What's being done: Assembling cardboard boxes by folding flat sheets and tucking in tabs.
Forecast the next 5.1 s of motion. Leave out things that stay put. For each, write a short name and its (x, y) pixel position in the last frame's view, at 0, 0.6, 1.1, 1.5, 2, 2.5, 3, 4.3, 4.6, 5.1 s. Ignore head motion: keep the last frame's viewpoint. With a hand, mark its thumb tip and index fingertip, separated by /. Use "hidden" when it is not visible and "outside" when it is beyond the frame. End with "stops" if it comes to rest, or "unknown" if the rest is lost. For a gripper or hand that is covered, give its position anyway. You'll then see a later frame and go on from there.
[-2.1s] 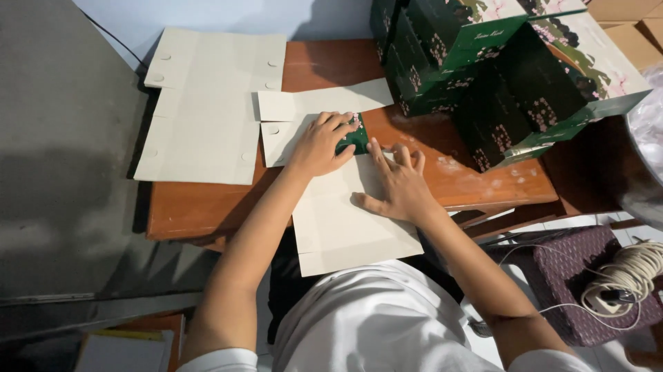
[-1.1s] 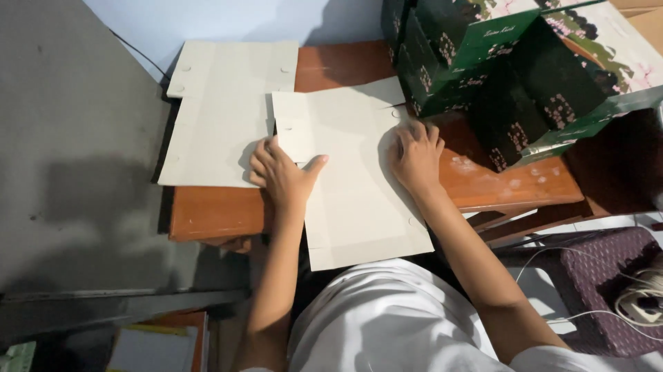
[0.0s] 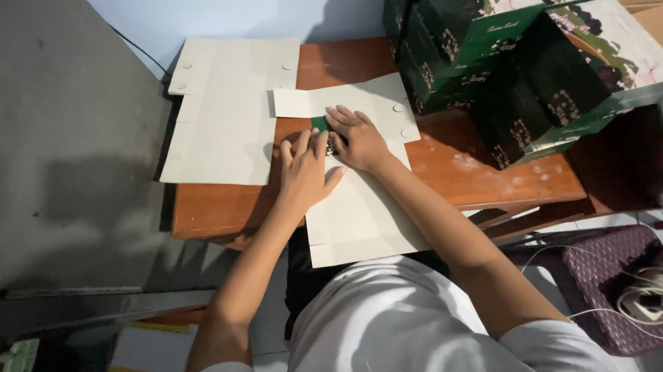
flat green floral box blank with pale inside: (356, 170) (359, 172) (355, 166) (352, 165) (351, 164) (353, 164) (355, 164) (342, 151) (338, 134) (339, 131)
left hand: (345, 169)/(326, 132) (349, 175)/(327, 129) (358, 173)/(358, 131) (371, 184)/(375, 157) (368, 181)/(373, 156) (344, 183)/(304, 148) (346, 189)/(334, 168) (367, 208)/(365, 168) (367, 186)/(357, 129) (378, 199)/(376, 160)
right hand: (331, 135)/(325, 117) (343, 138)/(341, 108) (390, 174)/(405, 151) (368, 198)/(380, 142) (384, 223)/(391, 172) (398, 158)/(421, 118) (379, 173)/(378, 141) (386, 190)/(407, 163) (377, 172)/(391, 172) (366, 186)/(387, 130)

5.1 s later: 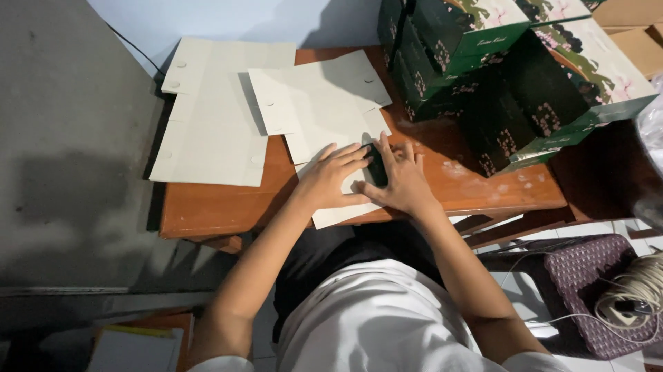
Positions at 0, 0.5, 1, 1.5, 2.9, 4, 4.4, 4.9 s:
left hand: (369, 202)/(368, 164) (373, 198)/(371, 162) (355, 208)/(353, 161) (336, 205)/(307, 170) (354, 214)/(327, 175) (372, 220)/(385, 192) (382, 219)/(386, 190) (360, 226)/(362, 196)
right hand: (358, 189)/(380, 135) (386, 224)/(399, 179) (398, 169)/(425, 131) (399, 167)/(405, 152) (364, 194)/(367, 154) (376, 220)/(397, 182) (386, 248)/(402, 200) (389, 206)/(403, 166)

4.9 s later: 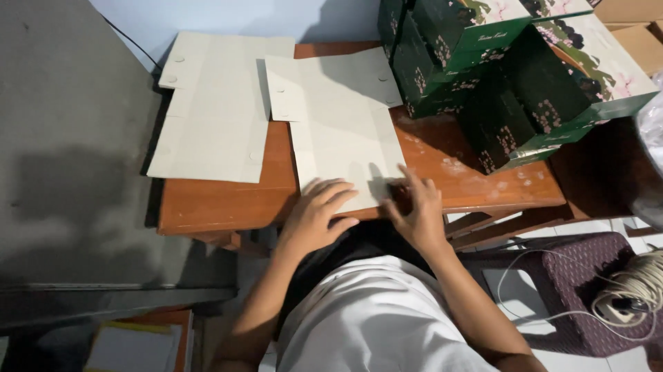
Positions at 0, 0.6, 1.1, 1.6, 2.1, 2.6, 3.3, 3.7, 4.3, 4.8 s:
flat green floral box blank with pale inside: (342, 128) (342, 130) (341, 130) (339, 129) (336, 129) (335, 126) (339, 128) (339, 123) (339, 134) (342, 146)
left hand: (357, 223)/(360, 194) (329, 206)/(312, 181) (341, 220)/(337, 195) (335, 220)/(328, 204) (331, 215)/(325, 214) (334, 217)/(320, 218) (328, 201)/(325, 187) (352, 188)/(345, 178) (324, 207)/(309, 187) (303, 143)/(280, 125)
right hand: (387, 204)/(401, 164) (359, 206)/(362, 190) (358, 203)/(359, 189) (336, 219)/(333, 201) (336, 219)/(333, 201) (335, 220)/(332, 200) (381, 190)/(384, 193) (361, 183)/(366, 157) (384, 197)/(390, 176) (382, 136)/(393, 124)

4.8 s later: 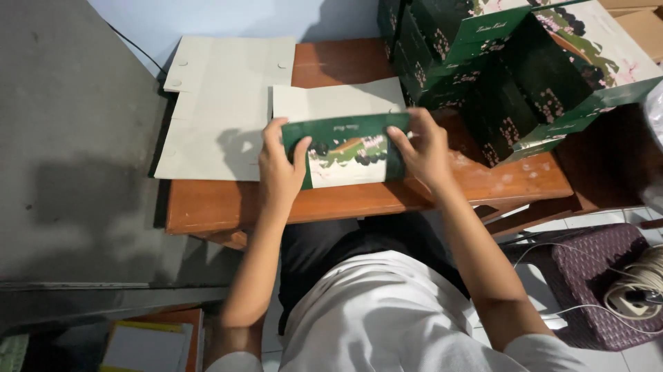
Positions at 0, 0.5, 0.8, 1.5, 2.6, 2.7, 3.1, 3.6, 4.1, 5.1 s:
flat green floral box blank with pale inside: (345, 139) (341, 133) (340, 134) (343, 139) (334, 131) (334, 130) (331, 130) (334, 132) (339, 146) (338, 175)
left hand: (306, 138)/(283, 121) (352, 180)/(332, 155) (342, 182)/(324, 149) (319, 182)/(286, 167) (334, 160)/(330, 151) (336, 162)/(340, 157) (323, 171)/(303, 153) (313, 176)/(284, 150) (273, 188)/(281, 203) (330, 105)/(329, 105)
right hand: (385, 129)/(397, 116) (349, 173)/(355, 135) (350, 176)/(358, 133) (378, 183)/(409, 144) (351, 145)/(362, 112) (344, 159)/(338, 129) (362, 163)/(369, 122) (377, 165)/(396, 133) (397, 187)/(398, 185) (358, 114)/(344, 85)

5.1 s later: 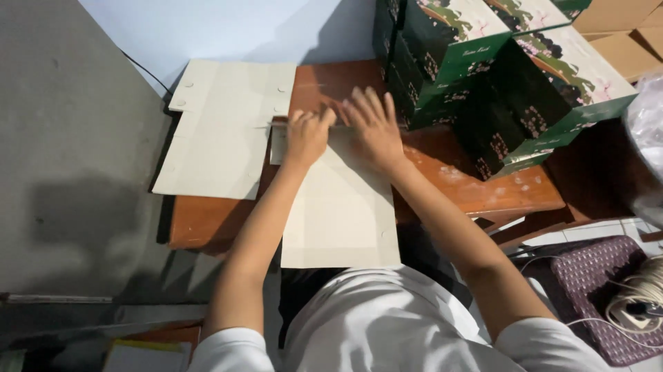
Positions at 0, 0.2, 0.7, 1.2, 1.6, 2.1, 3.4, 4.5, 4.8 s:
flat green floral box blank with pale inside: (338, 188) (337, 194) (338, 193) (350, 202) (360, 175) (351, 179) (352, 169) (373, 153) (362, 144)
left hand: (330, 123)/(329, 122) (336, 158)/(340, 132) (335, 162)/(319, 123) (323, 149)/(313, 137) (309, 123)/(290, 116) (349, 121)/(342, 81) (351, 135)/(325, 106) (352, 125)/(346, 114) (337, 130)/(327, 127)
right hand: (357, 130)/(343, 103) (343, 157)/(339, 134) (356, 162)/(363, 129) (399, 157)/(402, 109) (381, 128)/(406, 89) (361, 121)/(364, 83) (421, 244)/(445, 147) (438, 153)/(433, 152) (406, 109)/(408, 110)

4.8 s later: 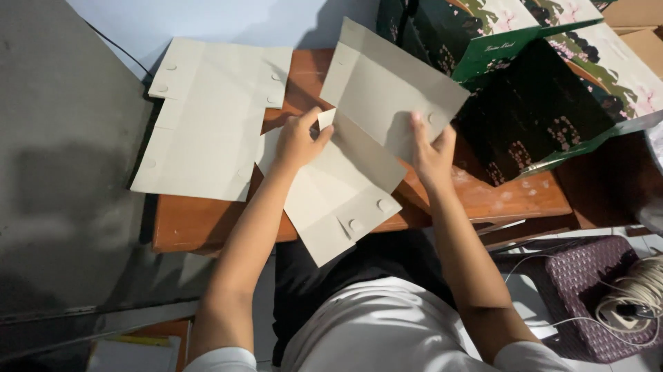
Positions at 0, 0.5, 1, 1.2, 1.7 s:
right hand: (411, 113)/(413, 114) (350, 174)/(354, 168) (391, 179)/(395, 183) (397, 163)/(409, 163) (368, 193)/(375, 169)

